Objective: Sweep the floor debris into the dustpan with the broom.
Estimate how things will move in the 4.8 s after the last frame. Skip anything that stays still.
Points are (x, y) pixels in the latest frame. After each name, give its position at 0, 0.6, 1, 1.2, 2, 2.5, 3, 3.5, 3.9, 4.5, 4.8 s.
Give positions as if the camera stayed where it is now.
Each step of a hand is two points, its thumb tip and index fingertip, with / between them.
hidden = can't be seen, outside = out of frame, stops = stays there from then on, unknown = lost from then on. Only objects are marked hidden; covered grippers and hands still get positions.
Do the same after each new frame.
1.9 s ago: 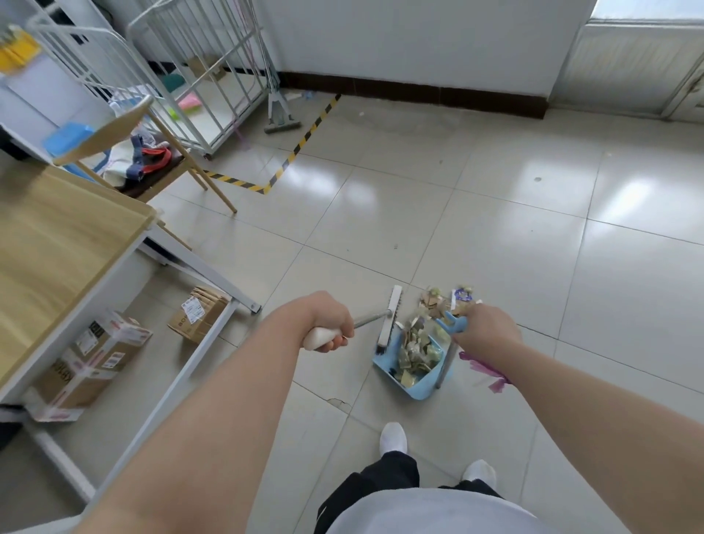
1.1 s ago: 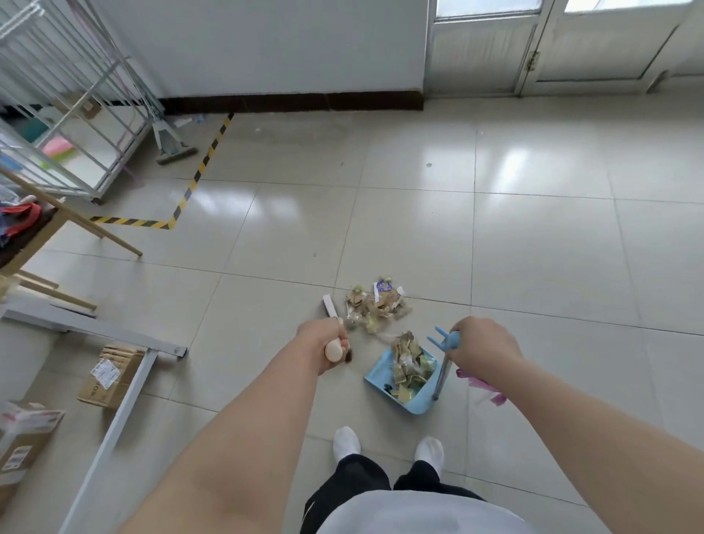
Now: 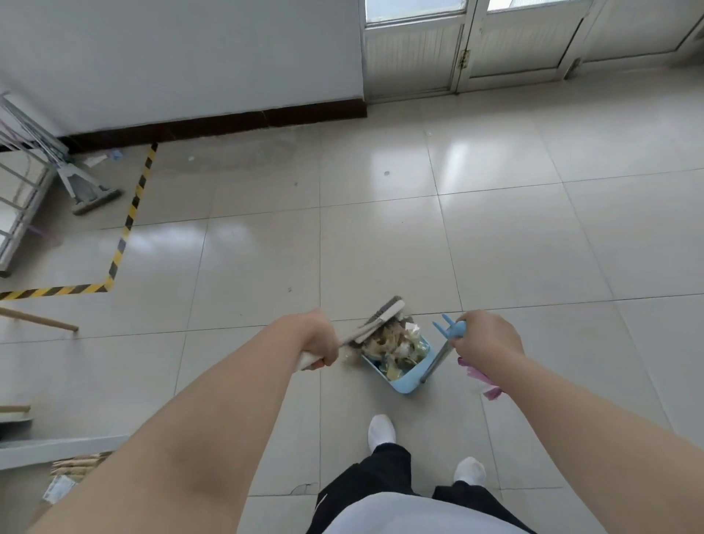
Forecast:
white broom: (363, 330) (373, 356) (365, 380) (352, 397) (478, 431) outside (418, 428) (361, 327) (339, 351) (326, 373) (376, 431)
blue long-handled dustpan: (405, 363) (430, 401) (465, 434) (460, 448) outside outside outside (366, 450) (363, 437) (393, 455) (415, 463)
pile of paper and wrapper debris: (393, 347) (419, 386) (451, 411) (450, 424) outside outside (399, 525) (368, 427) (364, 415) (389, 427) (413, 447)
left hand: (325, 361)/(329, 364) (318, 383)/(327, 356) (342, 416)/(344, 418) (355, 405)/(361, 399) (443, 451)/(443, 447) outside (382, 436)/(380, 438) (324, 359)/(335, 354) (295, 364)/(307, 360) (295, 411)/(298, 414) (333, 459)/(339, 449)
right hand: (462, 345)/(459, 340) (485, 368)/(483, 362) (526, 402)/(518, 395) (523, 427)/(522, 414) outside outside outside (421, 494)/(418, 482) (431, 469)/(431, 458) (463, 465)/(466, 454) (474, 461)/(476, 449)

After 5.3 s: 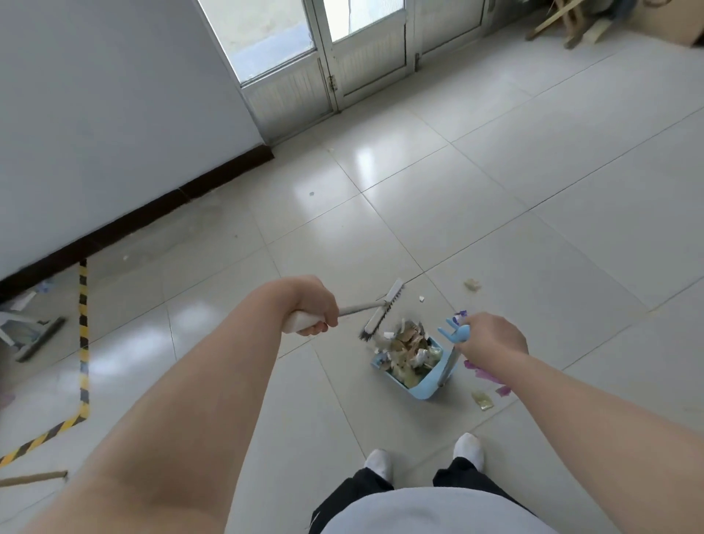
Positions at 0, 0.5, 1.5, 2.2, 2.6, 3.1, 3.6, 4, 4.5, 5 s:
white broom: (365, 306) (333, 312) (500, 443) (470, 366) (463, 277) (494, 289) (502, 363) (492, 345) (419, 295) (472, 374)
blue long-handled dustpan: (418, 370) (400, 416) outside (545, 520) (520, 405) (520, 362) (525, 398) (525, 444) (498, 408) (503, 413)
pile of paper and wrapper debris: (408, 352) (396, 396) outside (544, 492) (520, 382) (520, 341) (533, 386) (522, 423) (496, 387) (507, 399)
left hand: (330, 322)/(330, 319) (327, 342)/(326, 340) (493, 449)/(496, 450) (461, 398)/(468, 399) (451, 314)/(445, 306) (447, 304)/(446, 304) (453, 369)/(468, 359) (441, 359)/(444, 356) (403, 329)/(403, 325) (424, 382)/(424, 379)
right hand: (463, 353)/(461, 343) (479, 427)/(467, 420) outside outside (607, 438)/(603, 431) (600, 395)/(592, 388) (596, 398)/(598, 391) (608, 438)/(610, 434) (588, 436)/(584, 431) (587, 435)/(579, 422)

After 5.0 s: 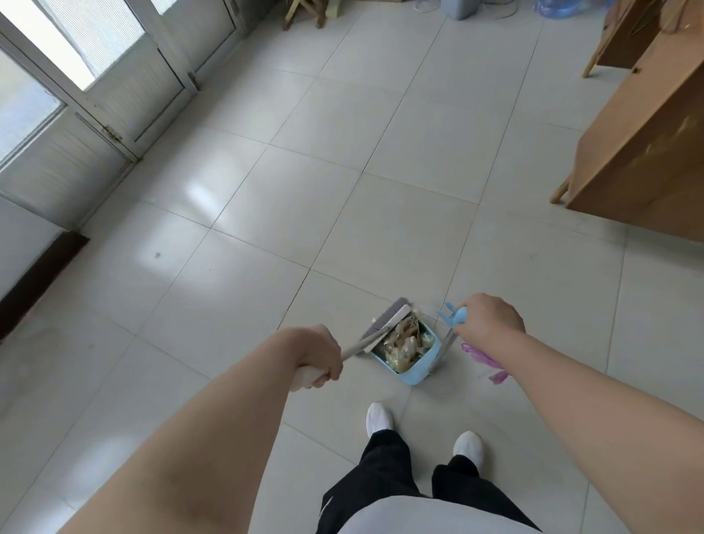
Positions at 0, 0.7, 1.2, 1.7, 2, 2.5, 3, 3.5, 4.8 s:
white broom: (368, 340) (397, 364) (401, 348) (427, 393) (454, 421) (602, 473) outside outside outside
blue long-handled dustpan: (409, 355) (460, 389) (476, 396) (472, 408) (479, 435) (586, 518) outside outside outside
pile of paper and wrapper debris: (404, 342) (451, 375) (468, 383) (471, 401) (482, 431) (586, 500) (692, 518) outside outside
left hand: (332, 376)/(335, 371) (343, 392)/(351, 376) (387, 393)/(385, 388) (393, 419)/(393, 415) (421, 440)/(422, 438) (562, 494)/(569, 496) (676, 496)/(694, 513) (662, 519)/(657, 508) outside
right hand: (468, 330)/(459, 323) (509, 355)/(503, 350) (540, 373)/(532, 365) (539, 386)/(532, 380) (555, 433)/(554, 425) outside outside outside outside

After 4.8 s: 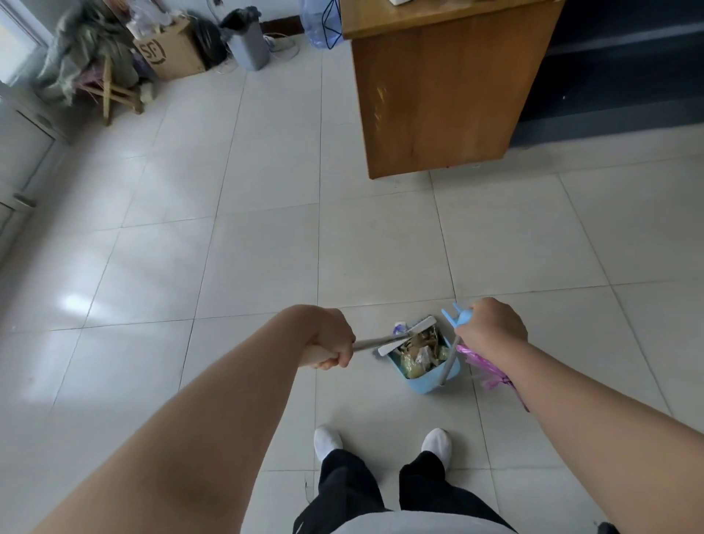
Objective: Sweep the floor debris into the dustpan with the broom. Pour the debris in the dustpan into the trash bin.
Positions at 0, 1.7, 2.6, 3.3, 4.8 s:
white broom: (380, 341) (303, 344) (126, 260) (103, 155) outside
blue long-handled dustpan: (425, 363) (358, 364) (191, 269) (154, 170) (142, 20)
pile of paper and wrapper debris: (421, 353) (354, 353) (188, 262) (151, 166) (140, 16)
left hand: (338, 362)/(347, 350) (254, 358)/(273, 348) (79, 281)/(100, 274) (68, 167)/(85, 167) outside/(100, 8)
right hand: (466, 329)/(472, 328) (409, 324)/(409, 323) (226, 227)/(231, 224) (177, 134)/(178, 131) outside

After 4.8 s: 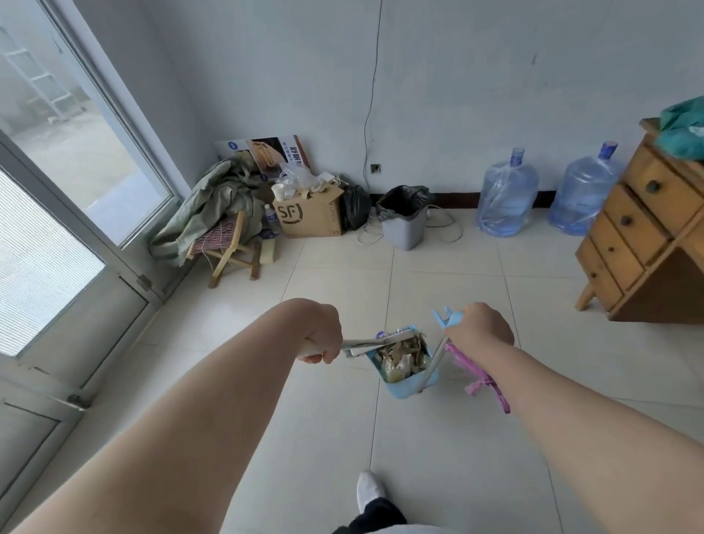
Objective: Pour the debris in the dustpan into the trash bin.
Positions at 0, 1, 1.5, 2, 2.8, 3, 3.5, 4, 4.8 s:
white broom: (361, 344) (358, 167) (355, 161) (352, 157) (383, 144) (383, 144) (389, 145) (392, 145) (376, 150)
blue long-handled dustpan: (404, 367) (394, 207) (373, 175) (386, 138) (404, 128) (413, 120) (419, 126) (422, 112) (398, 114)
pile of paper and wrapper debris: (401, 358) (392, 201) (373, 169) (387, 132) (410, 127) (419, 120) (436, 135) (408, 216) (408, 216)
left hand: (326, 355)/(333, 346) (331, 173)/(334, 173) (317, 167)/(321, 163) (339, 158)/(343, 157) (369, 145)/(370, 146) (370, 145)/(370, 146) (375, 145)/(377, 148) (376, 145)/(378, 144) (362, 153)/(363, 151)
right hand: (458, 331)/(459, 329) (429, 186)/(431, 187) (421, 154)/(423, 157) (433, 136)/(436, 138) (444, 156)/(446, 160) (451, 153)/(450, 149) (451, 158)/(448, 159) (454, 162)/(456, 155) (450, 161)/(449, 154)

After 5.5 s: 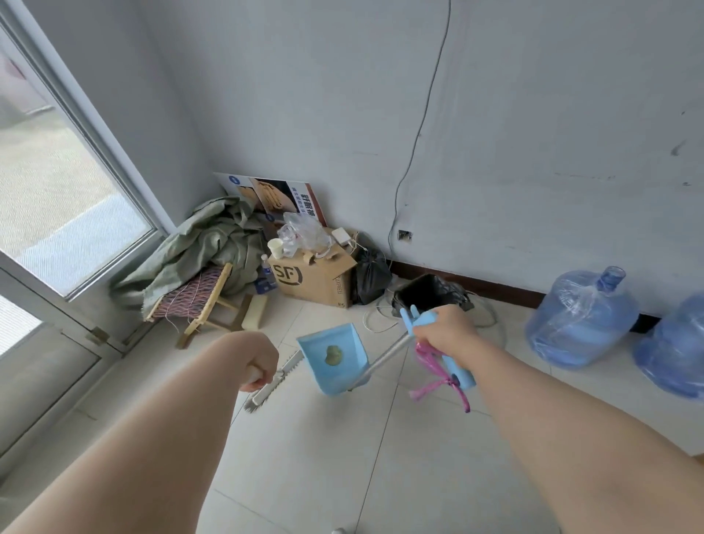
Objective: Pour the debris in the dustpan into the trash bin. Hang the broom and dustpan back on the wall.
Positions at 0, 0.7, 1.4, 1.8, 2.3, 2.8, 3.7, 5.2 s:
white broom: (269, 382) (302, 396) (361, 392) (389, 387) (403, 388) (399, 391) (398, 374) (388, 364)
blue long-handled dustpan: (334, 358) (363, 426) (387, 431) (390, 431) (397, 433) (396, 421) (378, 390) (373, 390)
left hand: (262, 374)/(263, 376) (283, 400)/(281, 399) (344, 379)/(343, 383) (381, 370)/(379, 376) (401, 366)/(398, 374) (372, 401)/(377, 372) (407, 385)/(396, 368) (393, 349)/(399, 345)
right hand: (422, 335)/(425, 335) (402, 401)/(403, 396) (404, 412)/(403, 394) (401, 400)/(403, 386) (406, 407)/(390, 377) (405, 397)/(398, 372) (434, 375)/(440, 386) (459, 371)/(445, 369)

